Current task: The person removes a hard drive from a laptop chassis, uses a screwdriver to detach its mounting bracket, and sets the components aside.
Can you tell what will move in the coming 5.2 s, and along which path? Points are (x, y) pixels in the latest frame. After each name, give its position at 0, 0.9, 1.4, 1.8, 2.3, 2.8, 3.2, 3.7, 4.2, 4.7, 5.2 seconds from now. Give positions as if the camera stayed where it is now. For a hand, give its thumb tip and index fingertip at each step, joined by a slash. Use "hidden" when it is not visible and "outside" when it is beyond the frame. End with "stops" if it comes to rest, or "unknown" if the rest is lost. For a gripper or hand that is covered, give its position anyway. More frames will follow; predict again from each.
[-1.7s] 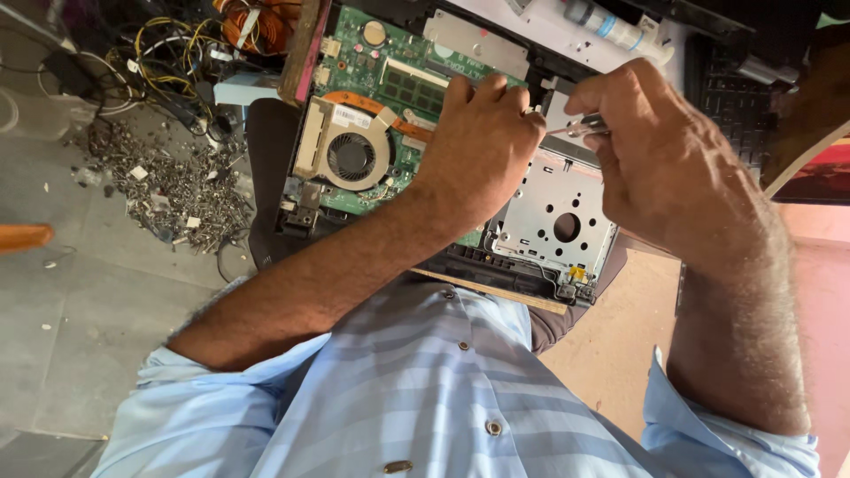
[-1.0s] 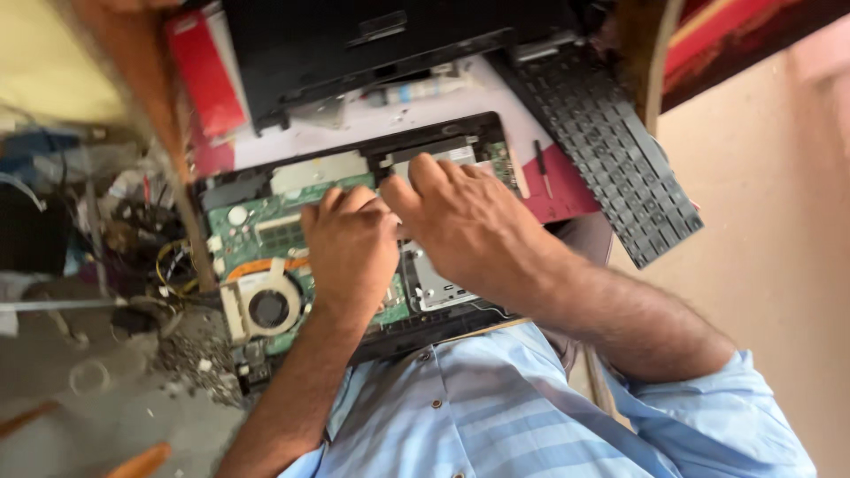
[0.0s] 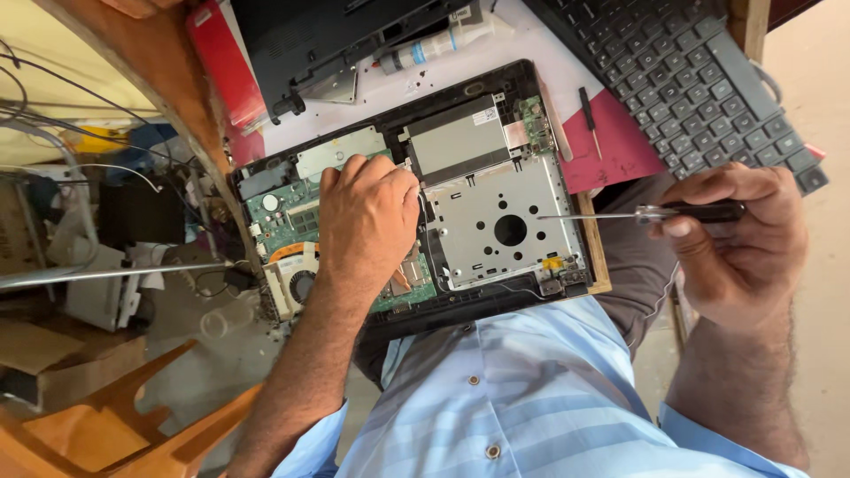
black-handled long screwdriver: (645, 214) (647, 202) (647, 229) (421, 180) hidden hidden hidden hidden hidden hidden hidden
left hand: (415, 186)/(409, 189) (421, 184)/(415, 185) (348, 263)/(342, 254) (237, 361)/(228, 359) (409, 363)/(384, 351) (409, 359)/(386, 340) (409, 358)/(385, 340) (411, 357)/(386, 339) (409, 359)/(386, 339) (414, 357)/(391, 339) (419, 359)/(396, 337)
right hand: (669, 213)/(708, 196) (672, 204)/(710, 184) (685, 207)/(659, 202) (437, 176)/(425, 172) (420, 164)/(422, 164) (426, 172)/(430, 164) (433, 170)/(426, 164) (434, 174)/(423, 165) (436, 176)/(417, 166) (436, 176)/(414, 165) (416, 173)/(418, 169)

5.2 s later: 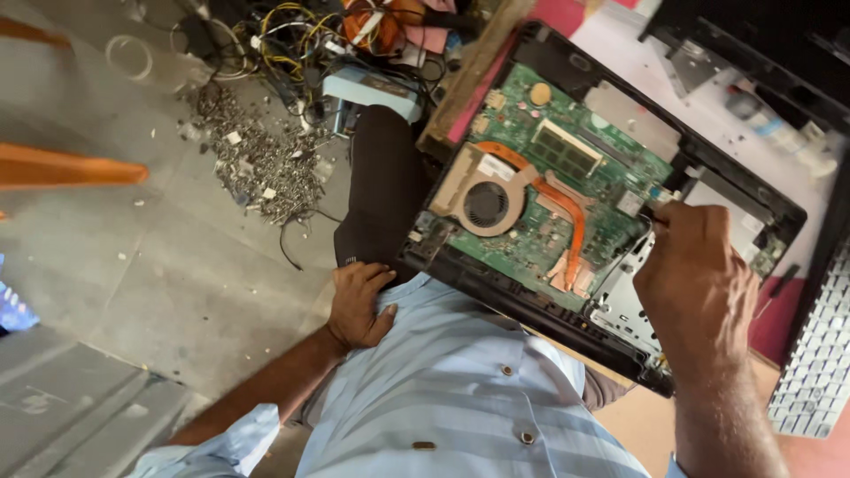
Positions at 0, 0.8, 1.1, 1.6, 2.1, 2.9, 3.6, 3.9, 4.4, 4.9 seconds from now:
silver hard drive with bracket and ribbon cable: (720, 212) (720, 212) (720, 212) (720, 212) (720, 212) (720, 203) (711, 204) (709, 203) stops
left hand: (391, 307)/(389, 272) (388, 296)/(386, 260) (386, 288)/(382, 255) (388, 289)/(382, 256) (385, 292)/(377, 259) (382, 294)/(378, 266) (382, 297)/(378, 271) (381, 298)/(378, 271) (379, 294)/(375, 266) (378, 291)/(373, 264)
right hand: (663, 218)/(666, 216) (659, 233)/(663, 208) (784, 212)/(785, 203) (830, 189)/(831, 185) (711, 203)/(828, 210) (680, 164)/(764, 142) (684, 169)/(777, 170) (691, 172)/(772, 158) (696, 166)/(751, 151) (692, 174)/(770, 165)

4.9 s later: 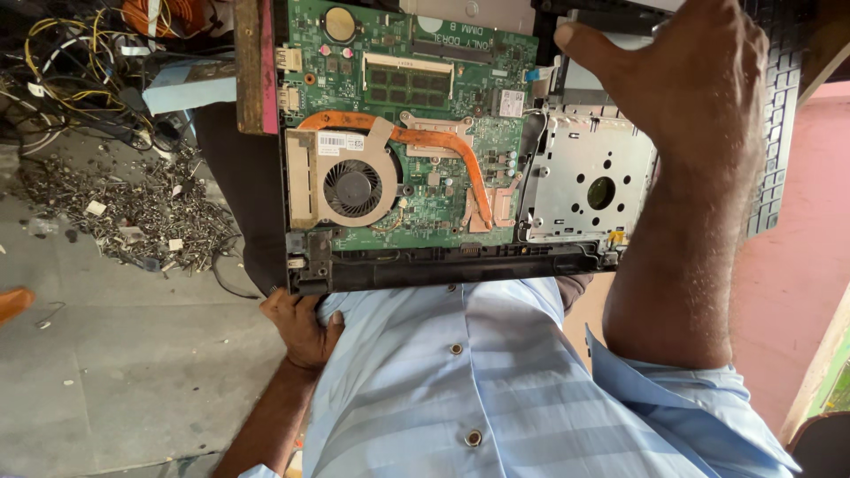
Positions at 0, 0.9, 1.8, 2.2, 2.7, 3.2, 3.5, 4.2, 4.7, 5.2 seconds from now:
black-handled long screwdriver: hidden (615, 83) (675, 88) (668, 96) (726, 114) (730, 154) (732, 177) (737, 225) (833, 282) (802, 254)
silver hard drive with bracket and ribbon cable: (611, 64) (622, 56) (628, 67) (621, 79) (654, 96) (749, 222) (737, 221) (539, 180) (653, 182) (648, 172)
left hand: (340, 310)/(320, 287) (345, 306)/(322, 277) (337, 306)/(315, 285) (337, 332)/(336, 325) (395, 367)/(392, 364) (685, 343)/(691, 215) (762, 326)/(739, 130) (600, 198)/(561, 120) (687, 217)/(670, 136) (671, 205)/(658, 120)
right hand: (583, 47)/outside (575, 79)/(584, 46) (626, 126)/outside (620, 133)/(646, 9) (648, 155)/(721, 13) (831, 288)/(746, 141) (775, 272)/(698, 142) (718, 218)/(754, 172) outside (807, 279)/(809, 286)

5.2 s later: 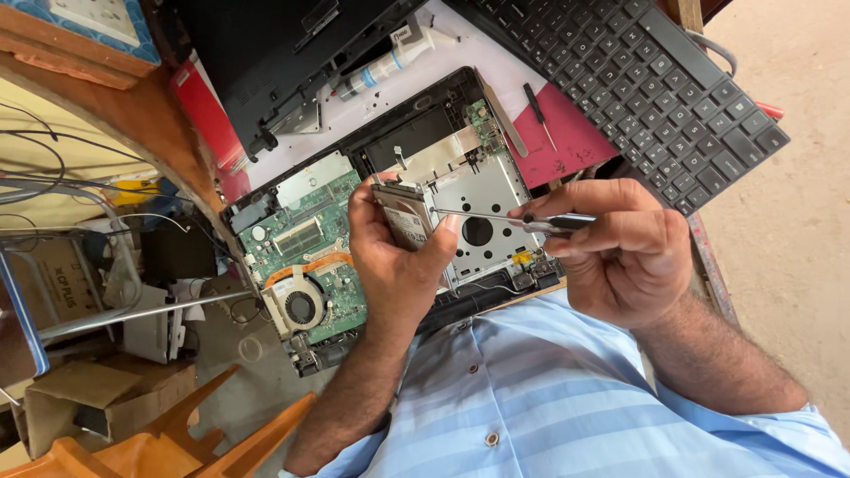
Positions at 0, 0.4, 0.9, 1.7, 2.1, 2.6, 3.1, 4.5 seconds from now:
black-handled long screwdriver: (523, 220) (528, 221) (533, 213) (528, 218) (527, 216) (544, 179) (567, 61) (555, 58)
silver hard drive with bracket and ribbon cable: (405, 216) (402, 220) (409, 220) (406, 221) (407, 221) (416, 182) (430, 64) (426, 61)
left hand: (449, 222)/(398, 176) (446, 224)/(393, 181) (450, 224)/(399, 183) (448, 224)/(401, 185) (450, 222)/(402, 182) (463, 182)/(398, 141) (475, 83)/(413, 45) (469, 81)/(406, 40)
right hand: (548, 239)/(573, 239) (540, 235)/(573, 224) (539, 228)/(581, 202) (537, 232)/(572, 206) (537, 231)/(572, 202) (571, 177)/(587, 164) (588, 58)/(595, 51) (562, 47)/(559, 41)

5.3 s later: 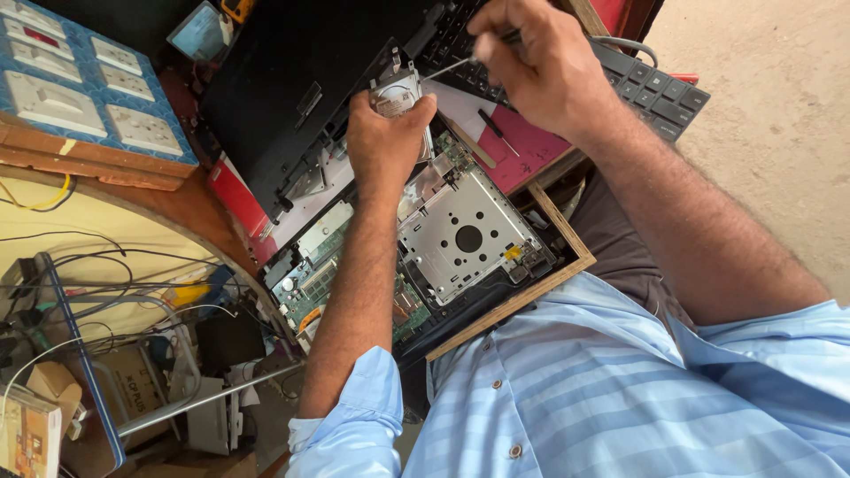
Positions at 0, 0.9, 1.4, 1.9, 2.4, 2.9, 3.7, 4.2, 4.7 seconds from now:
black-handled long screwdriver: (478, 57) (470, 49) (470, 48) (473, 38) (550, 163) (448, 246) (425, 227) stops
silver hard drive with bracket and ribbon cable: (397, 98) (394, 100) (394, 102) (392, 106) (353, 253) (358, 274) (387, 292) stops
left hand: (432, 99)/(384, 90) (426, 99)/(380, 98) (427, 99)/(380, 97) (427, 104)/(388, 105) (323, 253)/(355, 193) (339, 270)/(358, 217) (385, 283)/(377, 263) (394, 282)/(384, 262) (388, 277)/(382, 264)
right hand: (486, 37)/(485, 35) (480, 36)/(484, 15) (484, 47)/(482, 22) (495, 45)/(490, 28) (574, 117)/(569, 92) (437, 232)/(421, 207) (439, 230)/(475, 189) (440, 231)/(471, 191) (438, 240)/(454, 204)

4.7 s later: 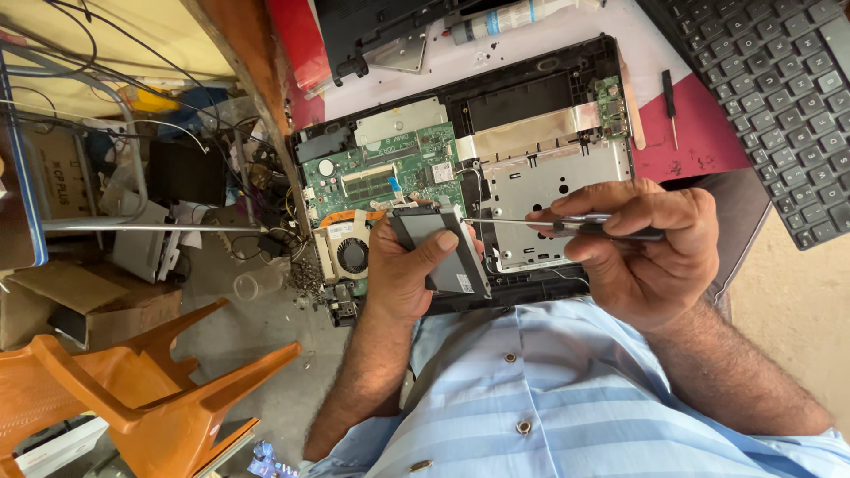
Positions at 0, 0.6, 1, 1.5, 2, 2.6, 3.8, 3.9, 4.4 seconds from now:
black-handled long screwdriver: (564, 224) (562, 226) (526, 254) (536, 262) (540, 271) (532, 286) (524, 248) (516, 245) (606, 217)
silver hard drive with bracket and ribbon cable: (438, 251) (430, 269) (407, 279) (423, 295) (424, 304) (418, 304) (409, 298) (409, 297) (455, 259)
left hand: (451, 239)/(442, 218) (450, 258)/(438, 235) (430, 270)/(427, 251) (447, 291)/(444, 277) (452, 300)/(446, 286) (444, 298)/(440, 283) (433, 283)/(430, 270) (432, 283)/(429, 270) (491, 247)/(481, 232)
right hand: (572, 249)/(619, 220) (597, 211)/(585, 205) (551, 268)/(546, 245) (558, 257)/(556, 247) (552, 269)/(533, 259) (542, 283)/(522, 269) (554, 234)/(557, 212) (542, 243)/(555, 219) (635, 227)/(644, 197)

